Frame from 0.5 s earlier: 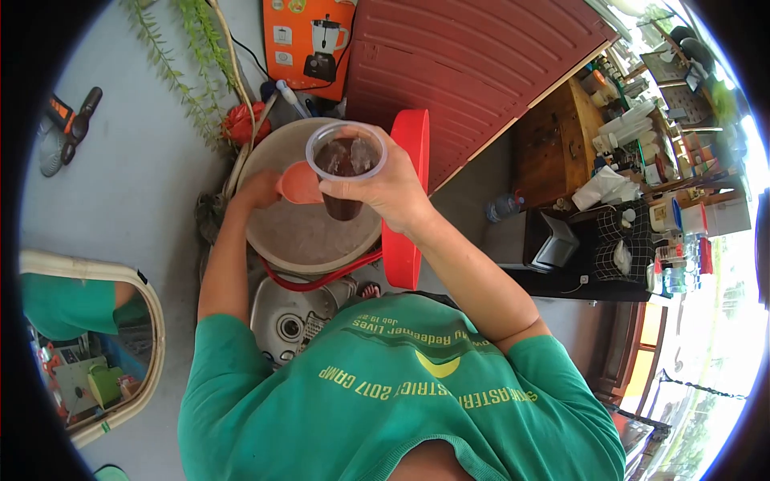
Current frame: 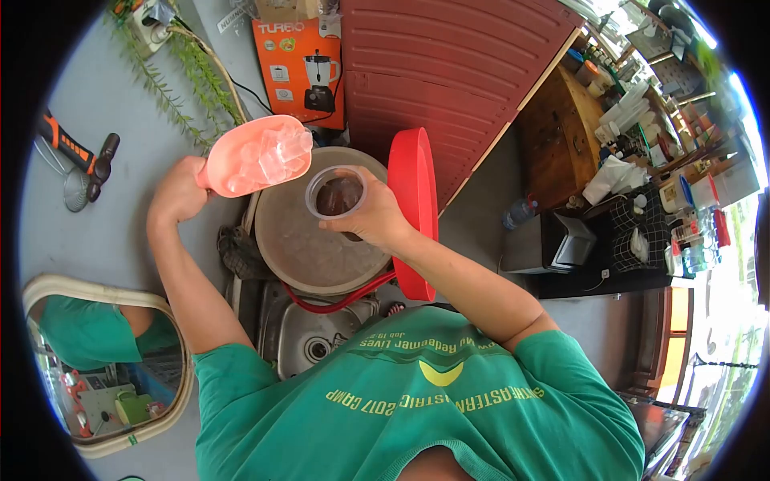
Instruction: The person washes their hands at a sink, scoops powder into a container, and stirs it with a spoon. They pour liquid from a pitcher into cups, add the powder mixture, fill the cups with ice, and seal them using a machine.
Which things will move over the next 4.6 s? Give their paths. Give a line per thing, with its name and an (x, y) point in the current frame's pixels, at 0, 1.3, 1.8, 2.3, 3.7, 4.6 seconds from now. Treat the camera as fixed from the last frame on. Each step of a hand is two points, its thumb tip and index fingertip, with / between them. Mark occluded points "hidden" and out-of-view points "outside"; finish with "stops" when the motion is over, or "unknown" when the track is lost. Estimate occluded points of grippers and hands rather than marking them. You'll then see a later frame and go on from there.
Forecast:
clear plastic cup of dark drink: (338, 200) (324, 184) (334, 168) (479, 123) (607, 358) outside
pink plastic ice scoop: (256, 156) (257, 174) (285, 196) (372, 212) hidden hidden
round red cooler lid: (414, 210) (414, 210) (414, 210) (419, 218) (497, 291) hidden
metal sliding tray of cup sealer: hidden hidden hidden hidden (600, 465) outside
left hand: (212, 184)/(211, 185) (203, 197)/(205, 197) (259, 224)/(259, 218) (413, 215)/(404, 199) (549, 294)/(558, 265) outside
right hand: (325, 222)/(339, 171) (306, 209)/(323, 160) (315, 187)/(341, 137) (455, 126)/(483, 91) (598, 349)/(620, 352) (526, 470)/outside

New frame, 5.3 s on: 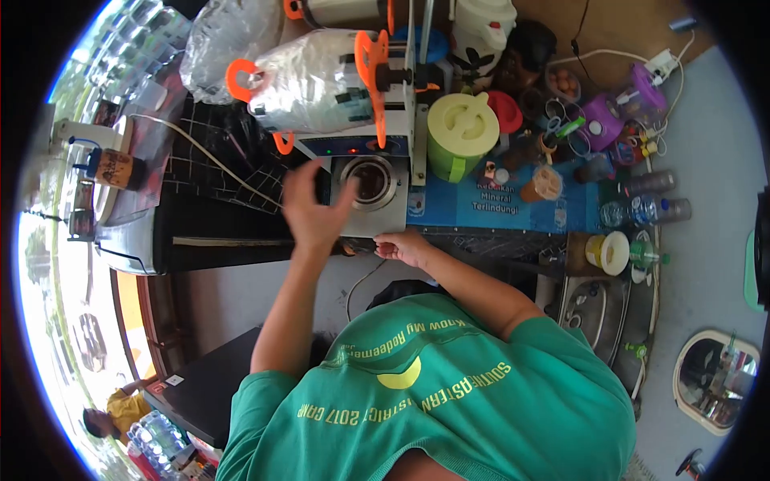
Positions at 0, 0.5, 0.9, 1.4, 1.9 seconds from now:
metal sliding tray of cup sealer: (371, 196) (362, 170) (345, 193) (345, 193) hidden
sealing film roll with orange clamps: (313, 82) (373, 66) (370, 72) (349, 57) (379, 58)
left hand: (347, 179)/(321, 156) (370, 12)/(362, 8) (343, 44)/(332, 46) (338, 96)/(312, 63) (343, 42)/(338, 30)
right hand: (375, 235)/(377, 235) (380, 184)/(373, 179) (367, 224)/(349, 204) (299, 5)/outside outside

